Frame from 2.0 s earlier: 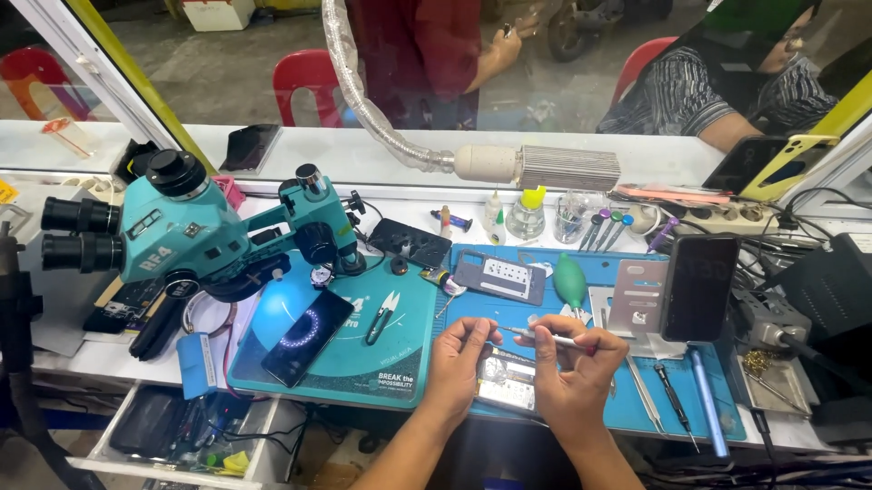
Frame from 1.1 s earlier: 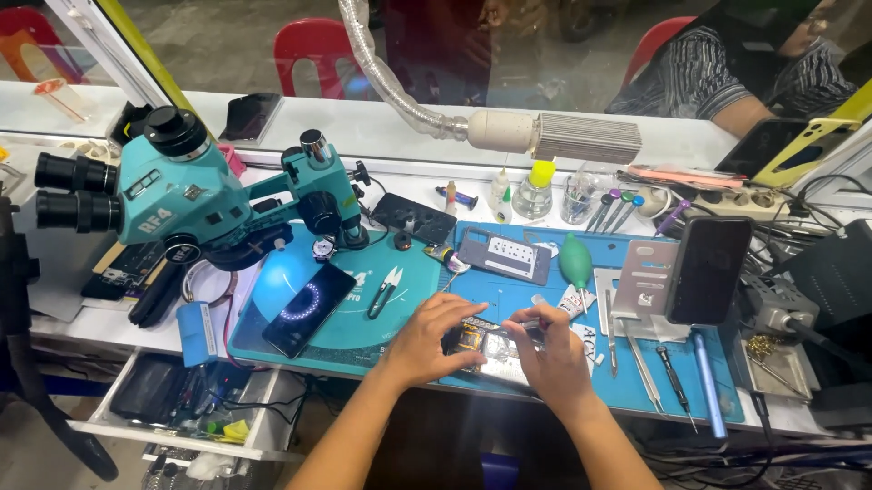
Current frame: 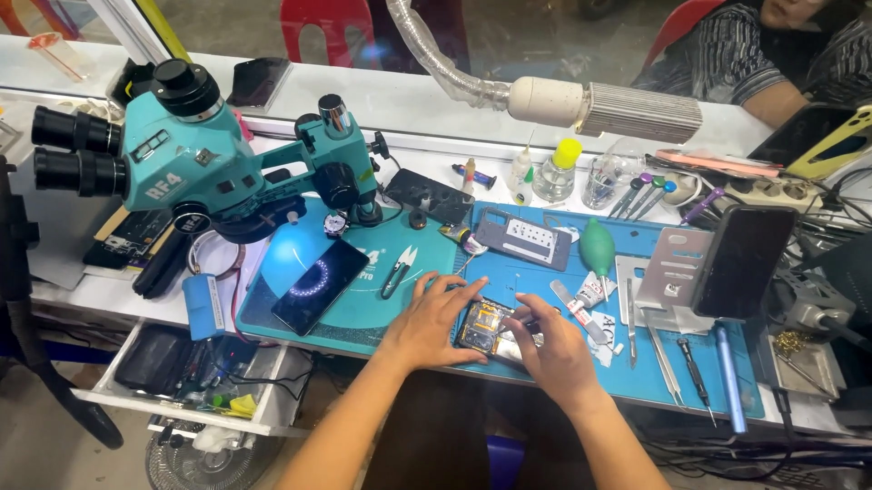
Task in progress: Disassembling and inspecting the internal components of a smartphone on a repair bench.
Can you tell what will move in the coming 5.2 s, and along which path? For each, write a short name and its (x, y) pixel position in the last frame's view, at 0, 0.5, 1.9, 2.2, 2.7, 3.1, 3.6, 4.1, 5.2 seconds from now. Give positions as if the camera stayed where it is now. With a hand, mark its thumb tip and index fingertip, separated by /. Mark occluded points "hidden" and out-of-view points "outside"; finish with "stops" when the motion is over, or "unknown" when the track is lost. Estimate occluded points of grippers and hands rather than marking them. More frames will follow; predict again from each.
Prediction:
precision screwdriver with red cap: (522, 324) (514, 329) (515, 347) (518, 345) (518, 346) (526, 345) (559, 350) stops
left hand: (485, 364)/(484, 279) (486, 361)/(482, 277) (489, 362)/(483, 309) (488, 361)/(484, 308) (488, 359)/(484, 310) (482, 349)/(485, 322) (481, 347)/(477, 329) (474, 323)/(490, 330) (469, 347)/(509, 303)
right hand: (509, 325)/(520, 300) (497, 335)/(504, 311) (498, 336)/(486, 309) (501, 338)/(489, 303) (498, 337)/(493, 313) (510, 335)/(500, 305) (567, 333)/(577, 292) (556, 337)/(559, 299) (558, 335)/(560, 294)

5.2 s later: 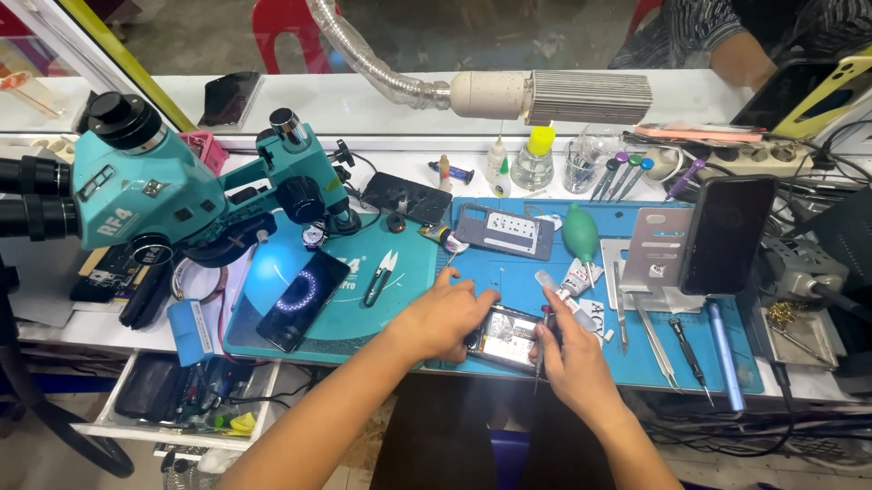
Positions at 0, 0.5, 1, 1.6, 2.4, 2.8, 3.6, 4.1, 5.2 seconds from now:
precision screwdriver with red cap: (542, 346) (542, 347) (544, 348) (557, 280) (511, 283) (505, 287) (479, 318) (479, 317) hidden
left hand: (455, 350)/(492, 301) (456, 330)/(493, 307) (423, 305)/(410, 247) (416, 302)/(399, 248) (421, 305)/(406, 249) (421, 304)/(405, 249) (424, 296)/(406, 245) (423, 296)/(407, 245) (421, 303)/(404, 247)
right hand: (543, 331)/(542, 288) (542, 331)/(542, 288) (546, 329)/(546, 286) (572, 274)/(580, 265) (522, 274)/(527, 265) (518, 282)/(525, 270) (484, 321)/(489, 306) (480, 319)/(487, 306) (459, 322)/(440, 306)

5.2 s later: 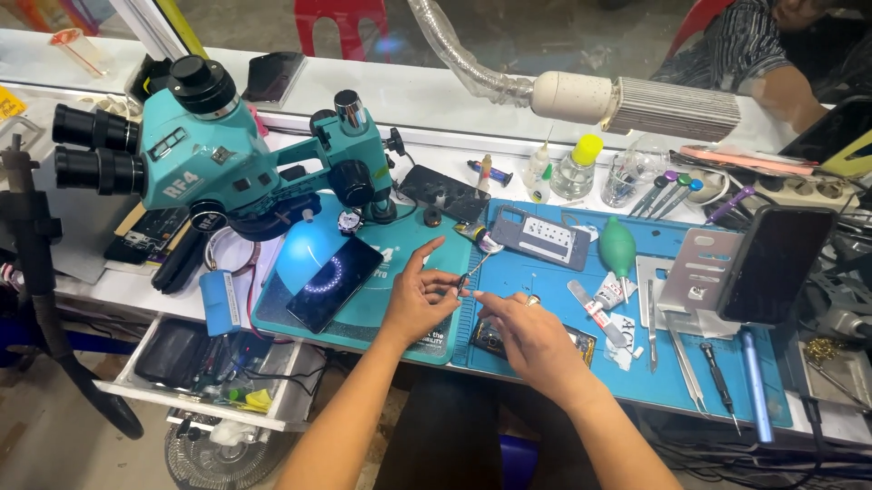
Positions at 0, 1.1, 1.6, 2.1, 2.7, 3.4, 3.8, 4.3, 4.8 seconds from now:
precision screwdriver with red cap: hidden hidden hidden (523, 320) (540, 282) (546, 289) stops
right hand: (494, 320)/(478, 301) (486, 313)/(477, 290) (493, 314)/(473, 283) (507, 315)/(499, 277) (546, 284)/(552, 271) (553, 286)/(568, 265) (545, 288)/(559, 267) stops

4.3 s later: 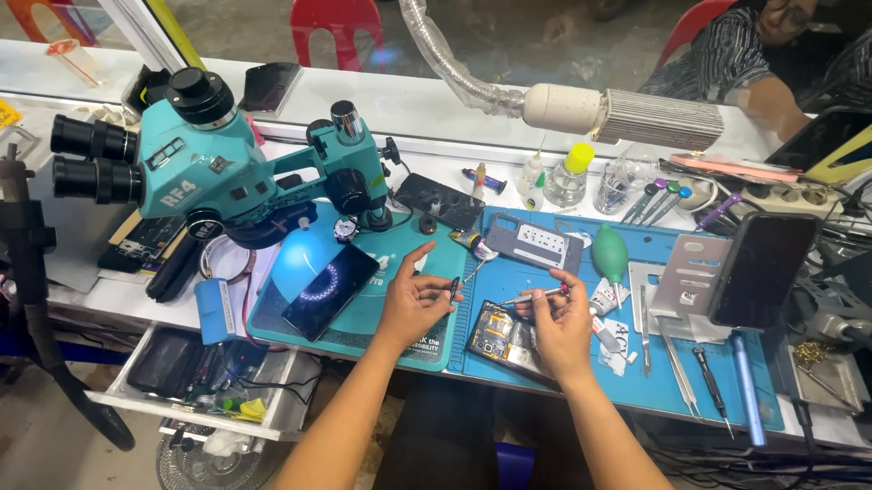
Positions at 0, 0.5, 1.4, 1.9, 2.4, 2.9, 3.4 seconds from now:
precision screwdriver with red cap: (537, 295) (537, 295) (509, 303) (493, 299) (493, 294) (496, 294) (529, 291)
small black phone component: (454, 284) (455, 285) (464, 302) (477, 323) stops
left hand: (448, 299)/(436, 244) (448, 299)/(435, 244) (456, 311)/(453, 255) (472, 336)/(482, 292) (472, 338)/(482, 296) (473, 341)/(482, 298) (476, 335)/(480, 289)
right hand: (538, 293)/(550, 273) (539, 294)/(550, 273) (508, 297)/(501, 265) (495, 284)/(473, 255) (494, 285)/(478, 254) (494, 285)/(490, 262) (534, 292)/(556, 254)

